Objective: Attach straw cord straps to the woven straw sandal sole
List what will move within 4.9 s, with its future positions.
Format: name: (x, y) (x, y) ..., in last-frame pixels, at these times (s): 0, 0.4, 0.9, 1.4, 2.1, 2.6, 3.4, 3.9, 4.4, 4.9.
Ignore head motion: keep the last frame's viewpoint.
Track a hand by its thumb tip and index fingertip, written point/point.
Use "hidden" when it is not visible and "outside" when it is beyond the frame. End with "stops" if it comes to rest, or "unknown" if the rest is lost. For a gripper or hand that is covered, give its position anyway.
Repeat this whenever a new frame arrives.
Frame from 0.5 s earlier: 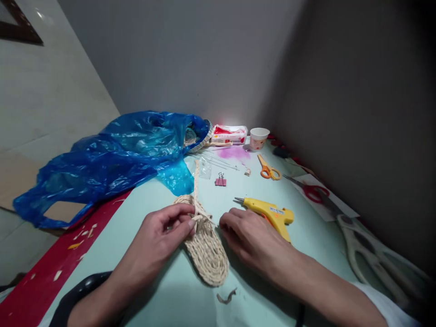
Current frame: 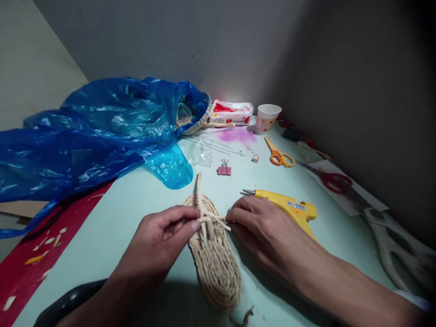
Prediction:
braided straw cord: (201, 205) (205, 211) (207, 211) (206, 212) (207, 207) (203, 215) (201, 215) (199, 215) (199, 220) (202, 219)
left hand: (204, 218)/(204, 215) (208, 225)/(207, 222) (214, 230)/(209, 222) (212, 234)/(209, 232) (212, 230)/(206, 221) (211, 236)/(205, 231) (213, 235)/(208, 236) (216, 237)/(210, 238) (221, 247)/(213, 247) (220, 244)/(215, 250)
right hand: (236, 225)/(229, 232) (220, 234)/(220, 238) (225, 241)/(219, 240) (219, 256)/(200, 240) (214, 271)/(202, 268) (233, 254)/(220, 248) (230, 258)/(224, 255) (223, 256)/(224, 261) (224, 257)/(224, 265) (222, 255)/(224, 259)

